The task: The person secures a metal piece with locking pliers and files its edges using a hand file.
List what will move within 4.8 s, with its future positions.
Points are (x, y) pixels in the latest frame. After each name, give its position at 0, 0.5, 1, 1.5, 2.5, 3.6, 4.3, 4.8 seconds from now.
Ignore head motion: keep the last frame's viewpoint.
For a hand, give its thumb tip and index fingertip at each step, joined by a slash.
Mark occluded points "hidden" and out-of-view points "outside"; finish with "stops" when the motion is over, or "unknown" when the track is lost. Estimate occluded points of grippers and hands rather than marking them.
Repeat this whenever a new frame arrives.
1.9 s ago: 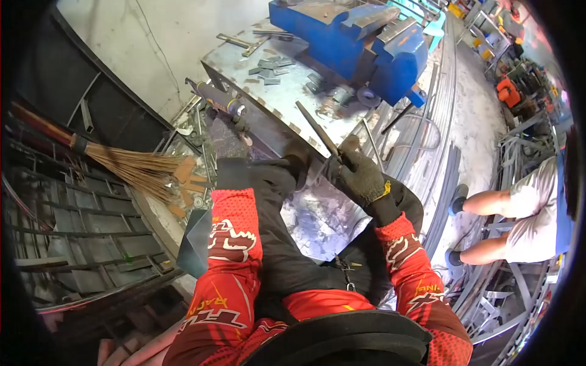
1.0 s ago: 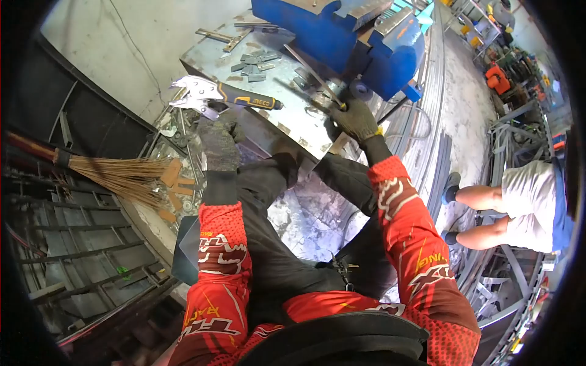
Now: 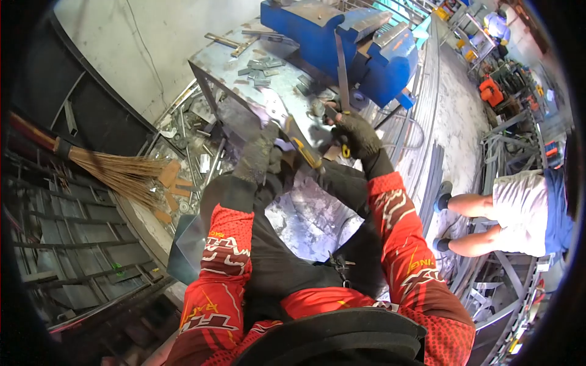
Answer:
locking pliers with black and yellow handle: (284, 126) (332, 201) (330, 230) (344, 229) (330, 229) (339, 230) (339, 229) (337, 218)
hand file with yellow and black handle: (344, 91) (370, 149) (373, 183) (371, 183) (372, 187) (373, 186) (373, 186) (379, 183)
small rectangular metal plate: (330, 113) (353, 161) (358, 196) (353, 196) (354, 198) (356, 198) (357, 197) (355, 189)
left hand: (270, 128)/(275, 138) (323, 182)/(333, 200) (325, 215)/(331, 236) (344, 242)/(347, 231) (333, 263)/(345, 239) (339, 260)/(347, 240) (343, 255)/(347, 240) (332, 241)/(338, 223)
right hand: (336, 116)/(326, 106) (367, 167)/(344, 149) (374, 198)/(348, 187) (365, 195)/(346, 185) (368, 199)/(350, 184) (373, 200)/(353, 184) (373, 199)/(353, 184) (377, 202)/(358, 179)

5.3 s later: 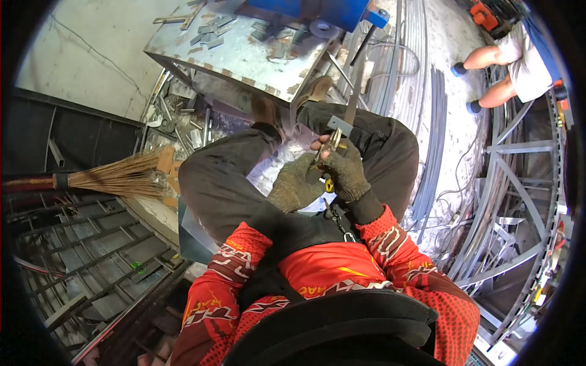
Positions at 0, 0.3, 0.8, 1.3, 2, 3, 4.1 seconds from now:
locking pliers with black and yellow handle: (320, 156) (327, 154) (320, 155) (303, 149) (281, 140) stops
hand file with yellow and black handle: (349, 115) (361, 114) (350, 112) (338, 104) (308, 103) (287, 85) (303, 119)
small rectangular metal plate: (340, 125) (347, 125) (339, 123) (312, 105) (277, 97) stops
left hand: (321, 184)/(321, 162) (322, 176)/(320, 160) (318, 177)/(316, 168) (316, 176)/(315, 163) (296, 157)/(292, 148) (290, 151)/(291, 154) (291, 149)/(293, 153)
right hand: (322, 152)/(322, 138) (326, 147)/(329, 134) (320, 148)/(324, 136) (316, 139)/(315, 127) (324, 142)/(323, 115) (308, 118)/(300, 88) (324, 160)/(316, 128)

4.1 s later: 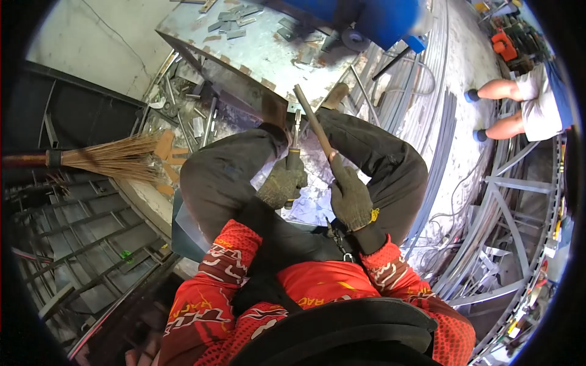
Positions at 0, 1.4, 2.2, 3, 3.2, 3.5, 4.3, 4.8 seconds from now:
hand file with yellow and black handle: (321, 135) (319, 127) (308, 96) (344, 110) (337, 114) (322, 115) (308, 101) (311, 97)
small rectangular metal plate: (299, 108) (299, 108) (300, 108) (316, 115) (317, 113) (317, 117) (320, 115) (320, 114)
left hand: (302, 164)/(303, 167) (303, 174)/(302, 167) (305, 188)/(303, 182) (298, 176)/(295, 165) (289, 172)/(288, 152) (286, 174)/(284, 155) (288, 173)/(289, 150) (291, 173)/(291, 148)
right hand: (335, 181)/(334, 148) (334, 173)/(332, 144) (327, 143)/(324, 112) (352, 159)/(356, 131) (349, 162)/(351, 133) (344, 156)/(340, 129) (340, 137)/(331, 112) (338, 133)/(332, 109)

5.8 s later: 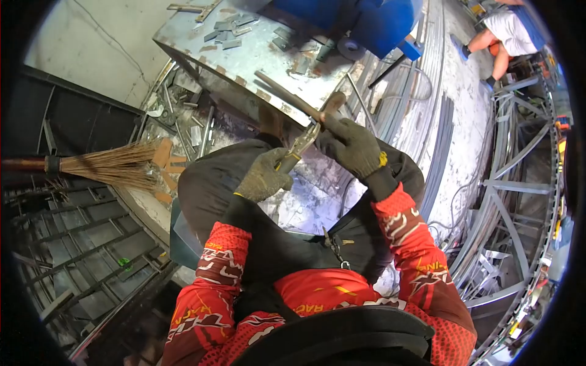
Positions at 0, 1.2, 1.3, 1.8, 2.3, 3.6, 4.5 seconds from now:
locking pliers with black and yellow handle: (293, 157) (295, 155) (293, 155) (293, 156) (293, 155) (295, 154) (275, 160)
hand file with yellow and black handle: (304, 106) (335, 129) (325, 120) (316, 114) (324, 121) (307, 97) (354, 126)
small rectangular metal plate: (318, 121) (318, 120) (318, 120) (318, 121) (318, 122) (317, 120) (289, 114)
left hand: (290, 185)/(293, 158) (289, 183)/(293, 154) (293, 182)/(295, 157) (290, 182)/(295, 152) (290, 179)/(295, 147) (292, 182)/(294, 151) (286, 176)/(270, 158)
right hand: (333, 143)/(325, 116) (357, 162)/(351, 139) (352, 150)/(346, 129) (352, 137)/(342, 119) (353, 149)/(346, 129) (336, 131)/(326, 109) (364, 170)/(368, 148)

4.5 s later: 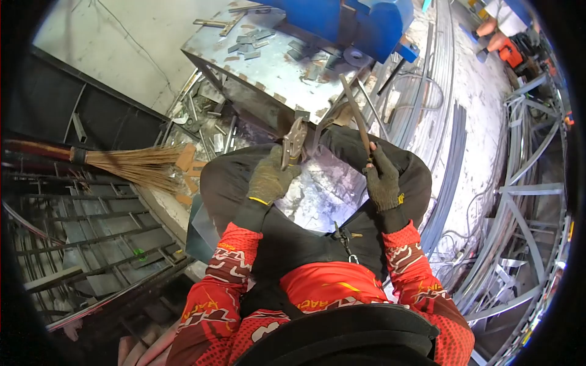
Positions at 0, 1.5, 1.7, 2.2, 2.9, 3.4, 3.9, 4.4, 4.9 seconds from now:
locking pliers with black and yellow handle: (289, 156) (302, 158) stops
hand file with yellow and black handle: (360, 124) (313, 114) (326, 138) (327, 134) (312, 101) (309, 106) (320, 126) (322, 125) (315, 111)
left hand: (299, 170)/(285, 155) (312, 169)/(308, 157) (310, 174)/(308, 162) (312, 171)/(309, 160) stops
right hand: (371, 165)/(373, 143) (335, 155)/(331, 127) (344, 177)/(340, 149) (343, 172)/(341, 146) (334, 137)/(327, 112) (333, 147)/(328, 121) (338, 163)/(333, 137) (341, 157)/(338, 131) (334, 145)/(331, 120)

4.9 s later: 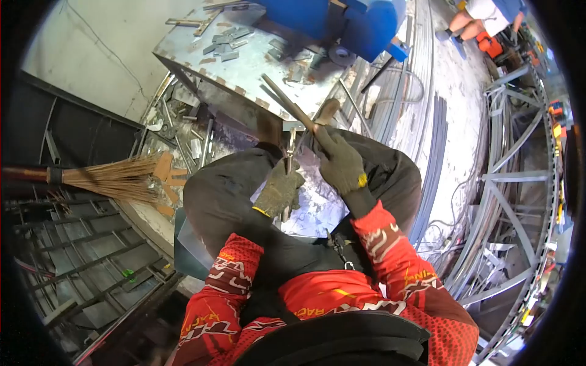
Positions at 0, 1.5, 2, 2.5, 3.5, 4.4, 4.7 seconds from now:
locking pliers with black and yellow handle: (289, 166) (296, 169) (302, 168) (301, 170) (302, 168) (285, 169) (285, 169)
hand file with yellow and black handle: (301, 116) (303, 111) (319, 129) (316, 136) (350, 133) (297, 113) (309, 127)
small rectangular metal plate: (293, 125) (295, 126) (304, 125) (302, 126) (313, 125) (296, 127) (295, 127)
left hand: (302, 178)/(297, 171) (307, 179)/(311, 180) (311, 176)/(313, 184) (310, 182)/(313, 174) (312, 186)/(309, 170) (296, 179)/(292, 175) (295, 180)/(294, 170)
right hand: (322, 151)/(319, 126) (319, 148)/(318, 128) (332, 169)/(331, 145) (330, 181)/(331, 154) (357, 173)/(362, 148) (317, 146)/(314, 122) (326, 162)/(324, 137)

